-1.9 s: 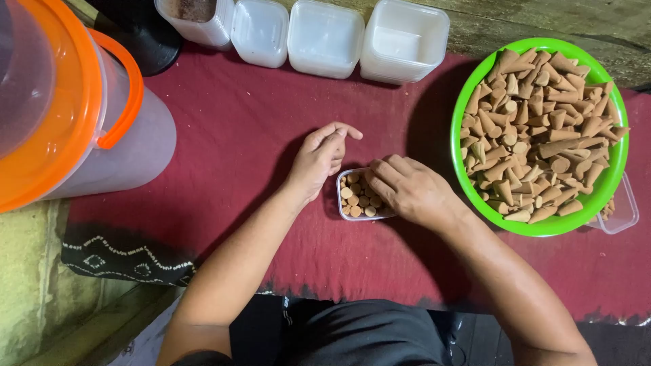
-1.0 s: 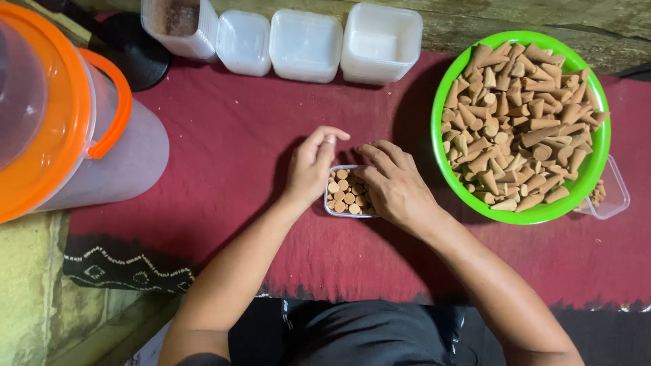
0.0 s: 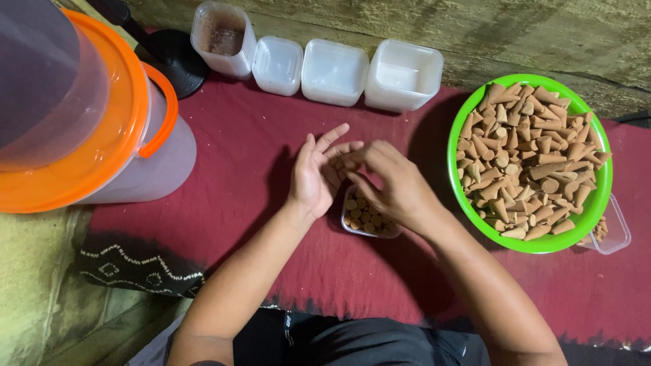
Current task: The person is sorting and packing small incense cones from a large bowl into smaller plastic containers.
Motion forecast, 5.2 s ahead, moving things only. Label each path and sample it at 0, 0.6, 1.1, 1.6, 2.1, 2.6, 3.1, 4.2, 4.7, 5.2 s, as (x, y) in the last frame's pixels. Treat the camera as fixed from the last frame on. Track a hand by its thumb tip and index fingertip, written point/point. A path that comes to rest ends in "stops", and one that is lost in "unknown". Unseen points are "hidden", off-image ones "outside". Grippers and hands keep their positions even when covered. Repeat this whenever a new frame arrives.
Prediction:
small clear plastic tub packed with incense cones: (370, 212) (370, 212) (370, 212) (370, 212) (370, 212) (370, 212) (376, 210) (376, 211) (378, 215) (384, 220)
small brown incense cone: hidden (343, 169) (344, 171) (349, 162) (374, 172) hidden hidden hidden hidden hidden
left hand: (308, 134)/(345, 124) (320, 133)/(349, 137) (323, 135)/(351, 139) (321, 139)/(358, 121) (320, 142)/(363, 122) (333, 146)/(352, 144) (372, 233)/(391, 184) (363, 243)/(393, 186) (359, 245)/(391, 189) (359, 235)/(386, 200)
right hand: (346, 175)/(345, 167) (357, 198)/(357, 200) (364, 203)/(362, 203) (372, 184)/(367, 168) (364, 182)/(367, 173) (354, 218)/(359, 218) (414, 218)/(415, 215) (395, 232)/(388, 230) (389, 248)/(396, 208) (399, 239)/(419, 205)

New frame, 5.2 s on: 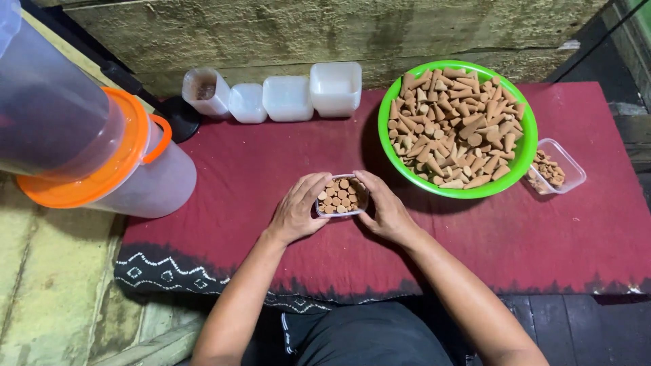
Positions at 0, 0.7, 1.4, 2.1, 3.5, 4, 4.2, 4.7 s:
small clear plastic tub packed with incense cones: (341, 196) (345, 200) (343, 183) (343, 184) (335, 190) (337, 186) stops
left hand: (327, 216)/(332, 175) (331, 221)/(328, 177) (323, 184)/(330, 149) (331, 197)/(333, 167) (310, 223)/(311, 157) (314, 215)/(319, 163) (286, 180)/(296, 163) (239, 132)/(242, 131)
right hand: (356, 209)/(355, 172) (351, 217)/(354, 192) (344, 195)/(349, 166) (348, 189)/(346, 162) (338, 211)/(341, 158) (344, 205)/(347, 153) (362, 204)/(346, 152) (305, 118)/(299, 112)

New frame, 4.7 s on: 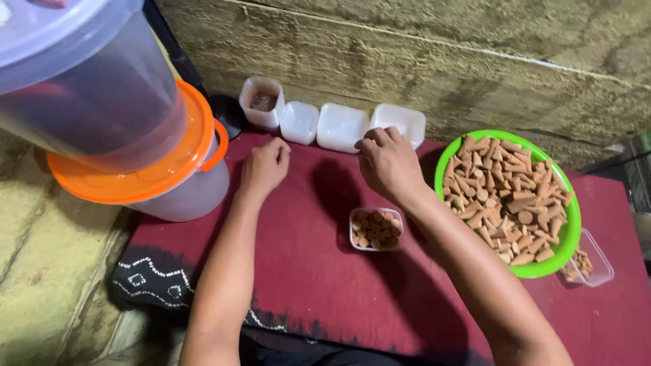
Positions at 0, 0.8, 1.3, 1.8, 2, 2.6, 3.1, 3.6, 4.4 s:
clear rectangular plastic lid: (343, 126) (344, 104) (398, 184) (407, 211) (420, 230) (410, 216) (421, 230) (418, 190) (395, 196)
left hand: (285, 152)/(288, 152) (304, 151)/(305, 154) (396, 191)/(380, 133) (359, 200)/(427, 156) (381, 198)/(439, 165) (371, 181)/(419, 150) (384, 191)/(408, 146) (406, 199)/(412, 173) (387, 220)/(388, 206)
right hand: (365, 157)/(361, 150) (360, 126)/(361, 125) (409, 218)/(409, 220) (388, 260)/(400, 211) (403, 274)/(421, 228) (553, 304)/(650, 271) (423, 251)/(432, 224) (398, 236)/(416, 190) (417, 213)/(424, 156)

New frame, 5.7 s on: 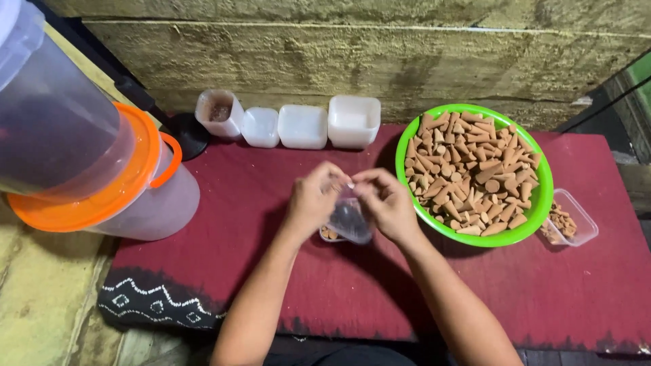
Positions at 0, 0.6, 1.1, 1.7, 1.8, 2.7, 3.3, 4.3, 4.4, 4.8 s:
clear rectangular plastic lid: (349, 217) (350, 192) (355, 213) (385, 249) (378, 256) (375, 254) (375, 254) (350, 219) (352, 203) (357, 205)
left hand: (348, 178)/(345, 178) (337, 191)/(326, 157) (311, 201)/(319, 194) (325, 221)/(332, 203) (324, 219)/(333, 202) (330, 218)/(337, 199) (337, 216)/(337, 199) (331, 212)/(328, 205) (326, 206)/(324, 203) (346, 223)/(338, 215)
right hand: (356, 187)/(355, 174) (369, 186)/(363, 154) (380, 194)/(368, 187) (381, 213)/(380, 226) (364, 224)/(376, 227) (347, 235)/(355, 202) (357, 219)/(357, 199) (376, 189)/(369, 183) (384, 189)/(373, 179) (350, 224)/(351, 214)

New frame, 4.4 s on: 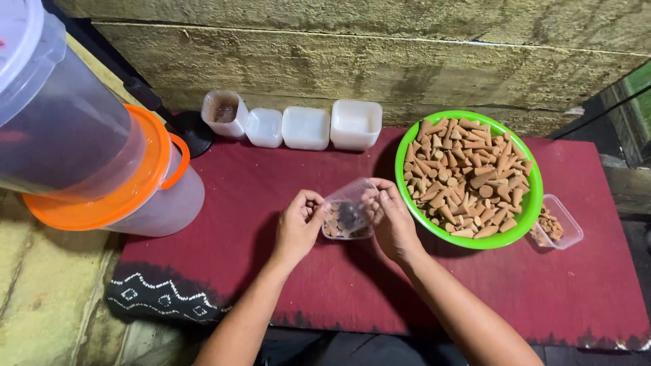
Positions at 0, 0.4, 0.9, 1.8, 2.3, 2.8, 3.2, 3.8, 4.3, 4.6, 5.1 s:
small clear plastic tub packed with incense cones: (347, 222) (347, 222) (347, 222) (347, 222) (347, 222) (347, 222) (342, 219) (356, 210) (350, 188) stops
clear rectangular plastic lid: (351, 205) (356, 207) (349, 222) (345, 217) (343, 217) (345, 217) (342, 217) (356, 211) (350, 195) stops
left hand: (326, 207)/(324, 204) (345, 224)/(337, 216) (327, 222)/(330, 199) (330, 218)/(342, 198) (343, 234)/(342, 194) (343, 233)/(339, 192) (328, 230)/(331, 194) (335, 224)/(343, 192) (345, 186)/(347, 175) (337, 183)/(345, 179) (343, 188)/(341, 177)
right hand: (382, 192)/(371, 182) (349, 225)/(350, 215) (368, 222)/(368, 200) (369, 212)/(355, 195) (364, 211)/(352, 189) (356, 224)/(355, 190) (347, 237)/(344, 202) (371, 193)/(364, 176) (343, 190)/(355, 167) (359, 185)/(360, 173) (348, 188)/(364, 159)

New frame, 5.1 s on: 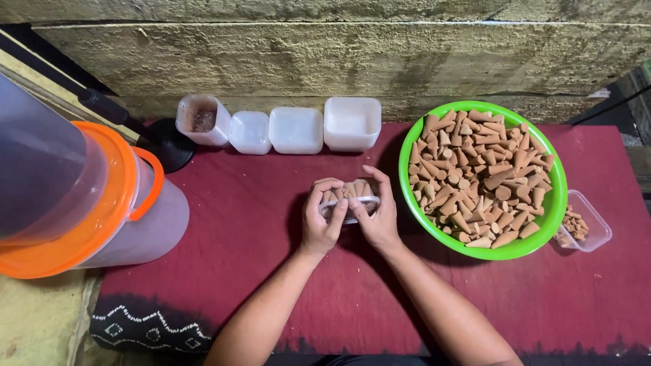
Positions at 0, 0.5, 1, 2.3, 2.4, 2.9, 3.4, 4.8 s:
small clear plastic tub packed with incense cones: (349, 199) (347, 202) (352, 210) (352, 209) (348, 210) (353, 216) (354, 207) (353, 204)
left hand: (345, 200)/(342, 187) (333, 196)/(339, 185) (350, 198)/(354, 188) (335, 199)/(346, 185) (328, 198)/(340, 182) (340, 198)/(353, 189) (333, 194)/(343, 184) (336, 191)/(336, 189)
right hand: (350, 199)/(367, 165) (367, 187)/(357, 168) (354, 193)/(361, 170) (349, 200)/(351, 181) (364, 195)/(350, 180) (358, 195)/(359, 167) (353, 194)/(351, 182) (369, 186)/(375, 168)

